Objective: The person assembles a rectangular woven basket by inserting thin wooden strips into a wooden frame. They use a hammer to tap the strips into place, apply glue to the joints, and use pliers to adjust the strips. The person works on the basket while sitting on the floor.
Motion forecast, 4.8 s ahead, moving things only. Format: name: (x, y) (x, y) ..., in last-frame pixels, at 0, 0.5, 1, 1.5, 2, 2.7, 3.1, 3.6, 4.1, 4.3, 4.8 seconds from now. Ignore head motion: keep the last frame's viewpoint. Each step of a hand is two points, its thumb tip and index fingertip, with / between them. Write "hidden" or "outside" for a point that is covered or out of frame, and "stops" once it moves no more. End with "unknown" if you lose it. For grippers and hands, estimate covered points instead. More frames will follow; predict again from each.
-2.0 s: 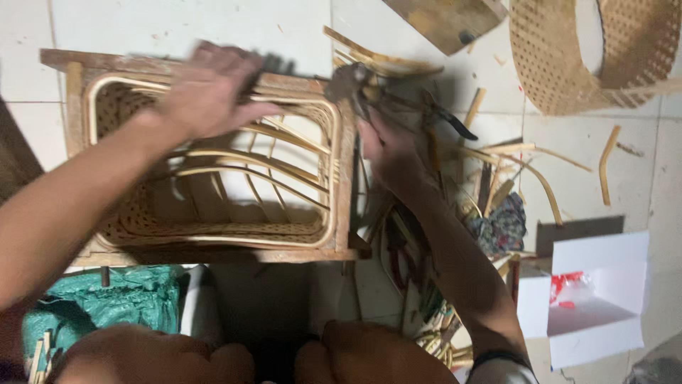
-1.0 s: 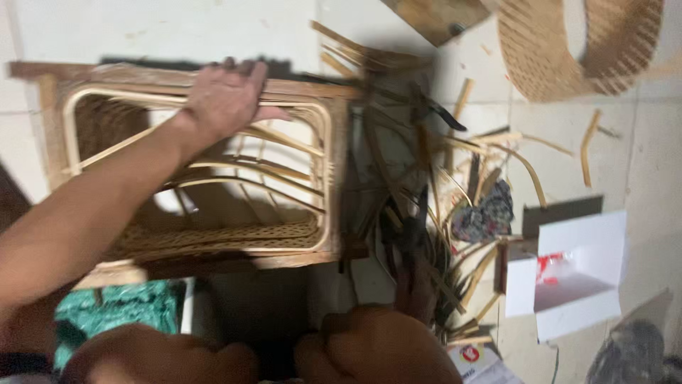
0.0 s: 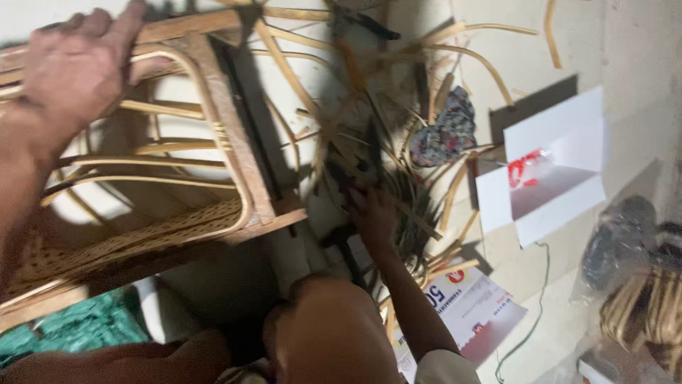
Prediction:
red-handled pliers: (346, 183) (352, 211) (204, 165) (220, 142) (228, 136) (269, 121) (348, 151) (339, 154) (326, 155) stops
left hand: (167, 73)/(135, 2) (192, 78)/(150, 10) (164, 53)/(152, 2) (167, 57)/(153, 0) (173, 71)/outside (161, 92)/(98, 49) (153, 225)/(83, 133) outside (46, 336)/outside (55, 286)/(87, 256) (104, 300)/(77, 248)
right hand: (351, 204)/(358, 189) (353, 252)/(343, 247) (197, 231)/(197, 205) (209, 201)/(220, 188) (249, 196)/(211, 164) (273, 159)/(289, 171) (335, 182)/(358, 168) (327, 180)/(339, 152) (145, 301)/(116, 249) (145, 292)/(128, 249) (150, 287)/(124, 240)

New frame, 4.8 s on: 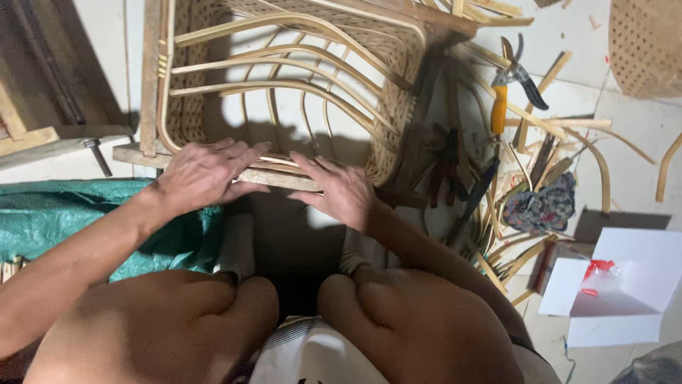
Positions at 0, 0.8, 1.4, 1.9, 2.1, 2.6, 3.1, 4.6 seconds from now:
left hand: (262, 190)/(263, 143) (277, 162)/(277, 158) (275, 165)/(271, 162) (272, 193)/(271, 152) (271, 189)/(269, 157) (269, 194)/(277, 169) (256, 169)/(271, 155) (341, 186)/(346, 156)
right hand: (293, 199)/(296, 154) (309, 170)/(299, 163) (306, 170)/(298, 167) (297, 205)/(307, 161) (300, 197)/(309, 164) (317, 200)/(318, 165) (335, 188)/(324, 141) (457, 5)/outside

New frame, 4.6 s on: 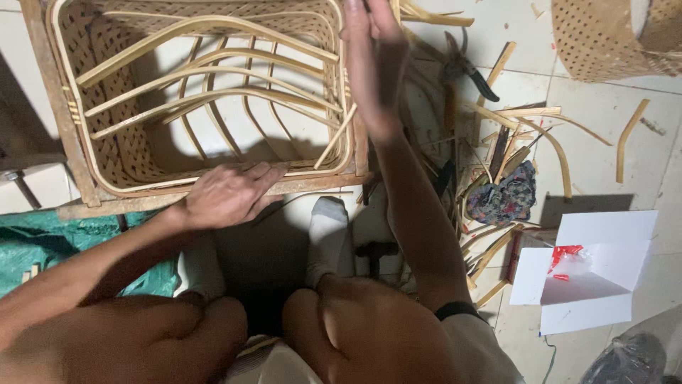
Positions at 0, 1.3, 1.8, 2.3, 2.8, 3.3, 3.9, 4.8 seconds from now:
dark metal hammer: (375, 257) (394, 279) (333, 182) (339, 164) (343, 187) (322, 166) (404, 231) (364, 260)
left hand: (277, 197)/(281, 165) (278, 190)/(282, 184) (276, 188)/(284, 182) (277, 196)/(279, 161) (255, 199)/(254, 172) (251, 199)/(257, 173) (245, 208)/(225, 159) (246, 199)/(222, 184)
right hand: outside (307, 379)/(325, 345) (340, 224)/(339, 210) (349, 217)/(344, 205) (345, 236)/(344, 228) (329, 212)/(325, 187) (387, 255)/(394, 241) (329, 235)/(336, 211)

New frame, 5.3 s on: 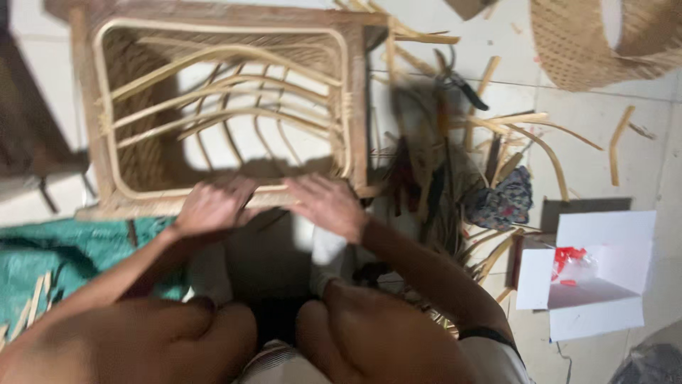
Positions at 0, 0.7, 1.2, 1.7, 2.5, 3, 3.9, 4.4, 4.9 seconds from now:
thin bent bamboo strip: hidden (410, 40) (412, 84) (349, 127) (342, 106) (346, 92) (330, 100) stops
wide bent bamboo strip: hidden hidden hidden hidden hidden hidden (399, 25) (426, 42) (391, 77)
left hand: (261, 205)/(250, 184) (203, 230)/(233, 217) (255, 210)/(244, 200) (278, 216)/(267, 187) (281, 190)/(281, 184) (303, 50)/(270, 2) (263, 46)/(216, 27) (260, 54)/(243, 32) (260, 209)/(251, 191)
right hand: (283, 209)/(283, 177) (395, 36)/(399, 31) (439, 8)/outside (349, 62)/(347, 37) (329, 66)/(326, 49) (332, 50)/(331, 26) (405, 39)/(410, 27) (412, 47)/(427, 32) (417, 16)/(404, 43)

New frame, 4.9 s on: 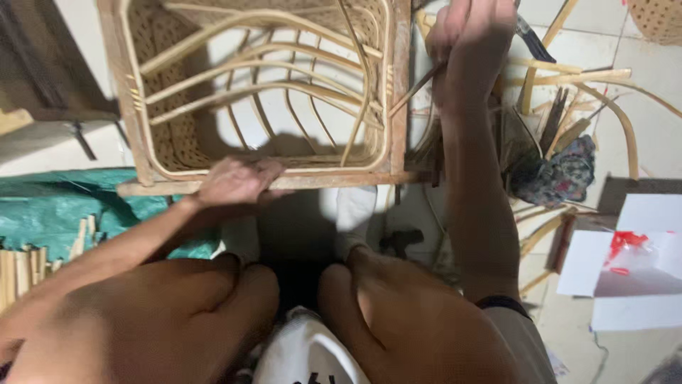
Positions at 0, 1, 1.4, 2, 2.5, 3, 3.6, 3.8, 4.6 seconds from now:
wide bent bamboo strip: (439, 66) (352, 104) (343, 102) (349, 84) (343, 80) (343, 56) stops
slender bent bamboo strip: hidden hidden hidden hidden hidden hidden (328, 179) (333, 177) (319, 83)
left hand: (283, 191)/(276, 171) (291, 197)/(288, 172) (295, 205)/(287, 182) (299, 27)/outside (304, 19)/outside (244, 191)/(244, 169) (252, 173)/(250, 131) (259, 172)/(254, 122) (276, 191)/(273, 162)
right hand: outside/(461, 24) (349, 32)/(355, 0) (333, 51)/(336, 19) (332, 39)/(335, 6) (351, 64)/(354, 40) (443, 51)/(457, 48) (365, 254)/(361, 246) (298, 204)/(289, 189) outside

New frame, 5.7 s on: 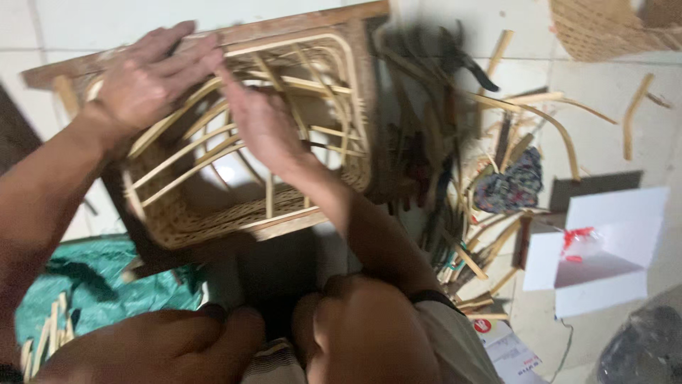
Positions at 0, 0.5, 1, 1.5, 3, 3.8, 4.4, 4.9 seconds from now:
broad bent bamboo strip: hidden (378, 7) (319, 65) (239, 145) (232, 172) stops
pale narrow bamboo strip: hidden hidden hidden (399, 64) (417, 7) (280, 48) (161, 153) (175, 142)
left hand: (178, 72)/(221, 54) (217, 222)/(204, 181) (209, 258)/(217, 218) (237, 242)/(225, 221) (173, 206)/(177, 194) (204, 248)/(218, 232) (201, 246)/(177, 227) (93, 108)/(79, 79)
right hand: (233, 93)/(220, 61) (381, 4)/outside unknown

